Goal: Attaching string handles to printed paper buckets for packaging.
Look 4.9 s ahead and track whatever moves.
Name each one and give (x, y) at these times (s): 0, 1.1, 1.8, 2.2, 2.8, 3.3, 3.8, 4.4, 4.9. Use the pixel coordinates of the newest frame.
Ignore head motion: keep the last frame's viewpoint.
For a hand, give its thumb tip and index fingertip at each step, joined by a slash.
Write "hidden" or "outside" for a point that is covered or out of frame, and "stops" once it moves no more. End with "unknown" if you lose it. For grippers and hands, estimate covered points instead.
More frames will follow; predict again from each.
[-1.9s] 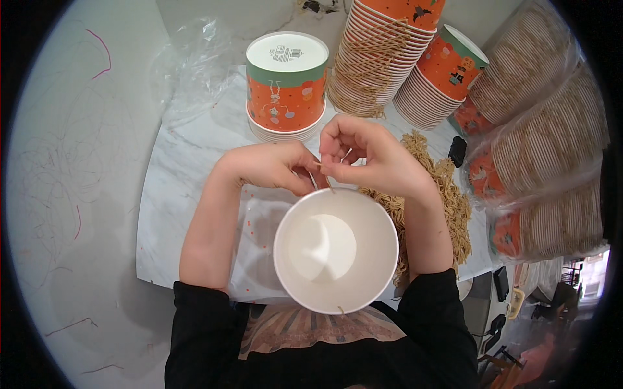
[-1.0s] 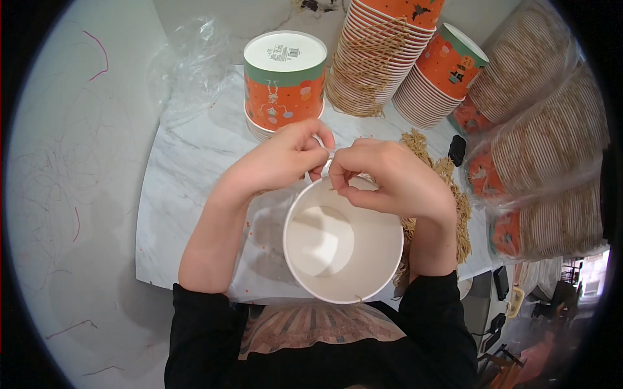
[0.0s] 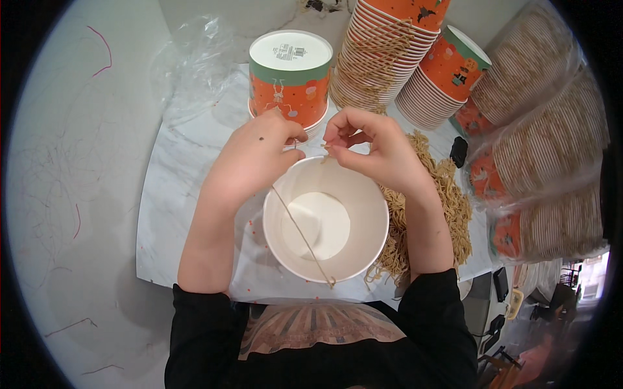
orange printed paper bucket: (325, 220) (323, 234) (321, 221) (319, 223) (319, 225) stops
tan twine string: (283, 206) (292, 206) (279, 198) (292, 199) (286, 202) (292, 203) (293, 201) (297, 203) (302, 206)
left hand: (294, 151)/(297, 135) (296, 176)/(297, 169) (276, 153)/(279, 148) (288, 158)/(290, 156) (291, 157)/(289, 150) (299, 156)/(296, 154) (297, 150)/(292, 149) (297, 152)/(293, 145) (303, 161)/(305, 150)
right hand: (334, 150)/(332, 141) (319, 163)/(316, 160) (322, 153)/(327, 137) (320, 156)/(322, 137) (321, 157)/(323, 138) (316, 159)/(320, 137) (318, 156)/(323, 135) (318, 159)/(323, 136) (318, 161)/(323, 137)

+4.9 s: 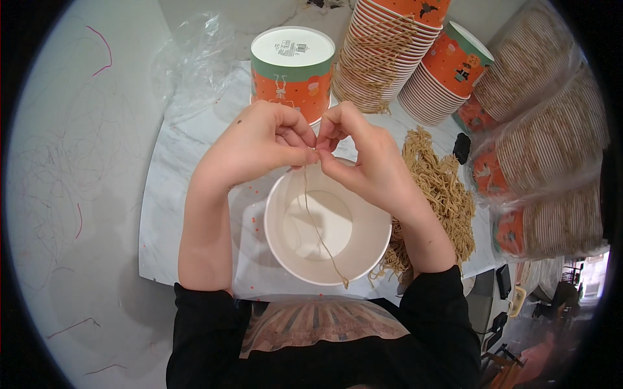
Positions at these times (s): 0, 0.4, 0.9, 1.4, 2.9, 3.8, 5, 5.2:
orange printed paper bucket: (327, 224) (326, 222) (325, 220) (326, 217) (323, 216) (323, 203) (318, 200) (319, 199)
tan twine string: (307, 201) (305, 200) (305, 200) (306, 197) (299, 189) (309, 181) stops
left hand: (308, 157)/(309, 146) (312, 154)/(314, 146) (304, 147)/(305, 146) (307, 141)/(304, 144) (309, 134)/(302, 139) (319, 125)/(318, 120) (322, 124)/(322, 118) (323, 123)/(324, 118)
right hand: (323, 157)/(328, 132) (323, 155)/(330, 133) (320, 164)/(328, 149) (317, 157)/(322, 150) (320, 150)/(324, 143) (329, 131)/(333, 127) (332, 125)/(333, 125) (332, 124)/(333, 126)

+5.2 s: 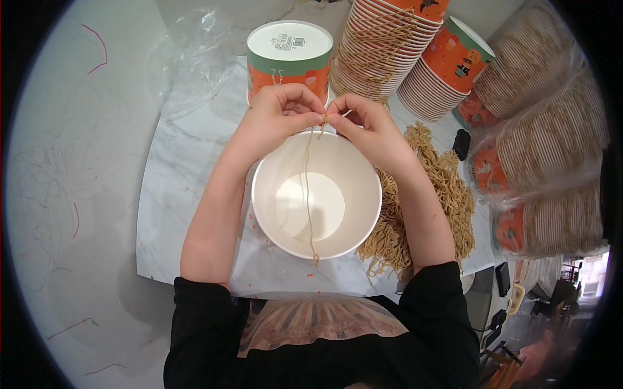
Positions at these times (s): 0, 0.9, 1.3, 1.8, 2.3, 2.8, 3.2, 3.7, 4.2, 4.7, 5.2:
orange printed paper bucket: (316, 195) (316, 195) (317, 196) (319, 196) (319, 196) (317, 197) (314, 199) (315, 199) (316, 204) (316, 211) (317, 212)
tan twine string: (307, 175) (304, 175) (302, 176) (305, 176) (293, 177) (295, 177) (297, 177) (295, 178) (292, 179) (291, 184) (296, 184)
left hand: (321, 118)/(321, 113) (313, 119)/(313, 115) (313, 121)/(311, 116) (313, 120)/(305, 115) (303, 125)/(307, 126) (311, 125)/(310, 129) (311, 123)/(309, 128) (304, 121)/(303, 127) (298, 122)/(296, 125) (299, 121)/(293, 128) (308, 121)/(308, 126)
right hand: (330, 120)/(330, 121) (326, 118)/(328, 118) (325, 121)/(322, 123) (323, 121)/(321, 125) (324, 118)/(320, 121) (324, 120)/(322, 122) (323, 121)/(322, 122) (316, 132)/(322, 132) (324, 143)/(323, 139) (313, 139)/(318, 143) (311, 126)/(313, 130)

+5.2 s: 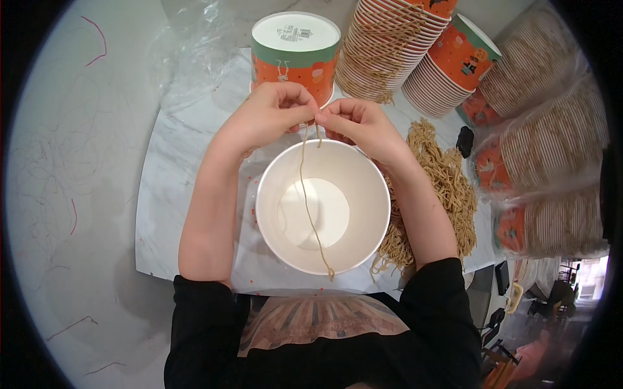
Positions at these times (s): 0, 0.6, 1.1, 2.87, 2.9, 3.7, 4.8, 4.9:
orange printed paper bucket: (322, 207) (322, 208) (321, 207) (320, 211) (320, 211) (319, 211) (310, 184) (309, 181)
tan twine string: (301, 178) (303, 178) (302, 175) (269, 180) (270, 181) (282, 175) (241, 130) (245, 127)
left hand: (314, 114)/(314, 119) (320, 107)/(312, 100) (321, 107)/(310, 98) (284, 146)/(282, 148) (285, 143)/(283, 144) (290, 124)/(283, 128) (251, 72)/(255, 59) (264, 80)/(265, 71)
right hand: (317, 118)/(319, 124) (317, 118)/(314, 119) (319, 121)/(317, 126) (325, 131)/(322, 137) (324, 127)/(321, 135) (311, 146)/(314, 146) (331, 131)/(333, 121) (346, 146)/(342, 127)

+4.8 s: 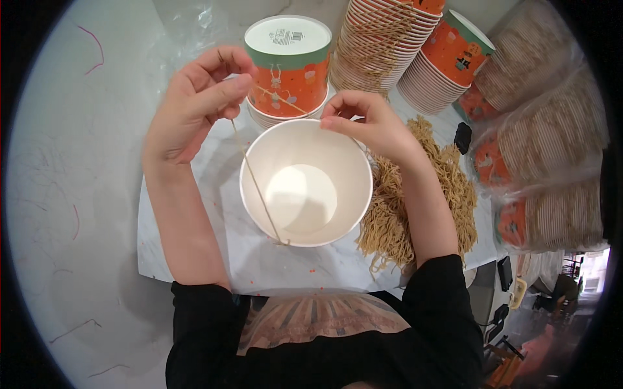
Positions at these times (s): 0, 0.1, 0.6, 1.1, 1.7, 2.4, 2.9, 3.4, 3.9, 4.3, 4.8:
orange printed paper bucket: (307, 183) (304, 179) (312, 189) (356, 77) (217, 86) (210, 118) (227, 115) stops
tan twine string: (236, 131) (238, 128) (230, 116) (231, 125) hidden hidden (190, 154) stops
tan twine string: hidden hidden hidden hidden hidden hidden hidden (376, 165) (385, 161) (381, 161) (396, 73)
left hand: (242, 75)/(247, 62) (256, 82)/(257, 73) (243, 82)/(247, 76) (205, 50)/(218, 112) (167, 122)/(179, 105) (178, 148)/(177, 149) (176, 144)/(158, 136) (379, 161)/(376, 152) (375, 156)/(376, 149) (349, 112)/(347, 100) (320, 112)/(325, 112)
right hand: (325, 130)/(327, 120) (340, 144)/(335, 125) (377, 203)/(369, 200) (429, 76)/(398, 59) (351, 88)/(331, 77) (384, 84)/(360, 79) (405, 132)/(403, 126) (405, 130)/(404, 113) (405, 135)/(404, 113) (365, 132)/(361, 112) (433, 72)/(430, 67)

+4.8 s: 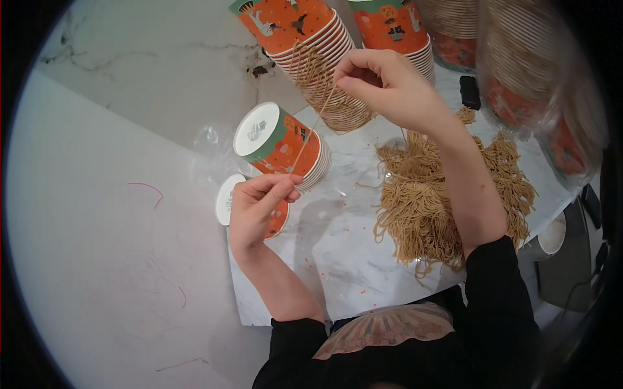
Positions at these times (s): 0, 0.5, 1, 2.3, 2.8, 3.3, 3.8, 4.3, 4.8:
orange printed paper bucket: (276, 143) (276, 143) (276, 143) (202, 121) (256, 143) (299, 198) (320, 206) (326, 204) (333, 206)
tan twine string: (319, 117) (308, 173) (362, 185) (358, 167) (355, 195) (348, 206) (325, 214) (321, 229) (343, 241)
left hand: (289, 182)/(297, 178) (285, 173)/(295, 188) (266, 156)/(254, 151) (186, 190)/(180, 182) (251, 208)/(258, 187) (324, 248)/(292, 209) (308, 223)/(286, 202) (311, 223)/(301, 208) (310, 222)/(327, 210)
right hand: (342, 91)/(341, 87) (297, 184)/(299, 174) (300, 157)/(301, 157) (323, 154)/(321, 151) (336, 167)/(330, 164) (358, 202)/(354, 197) (335, 214)/(337, 211) (337, 231)/(328, 226) (341, 221)/(334, 216)

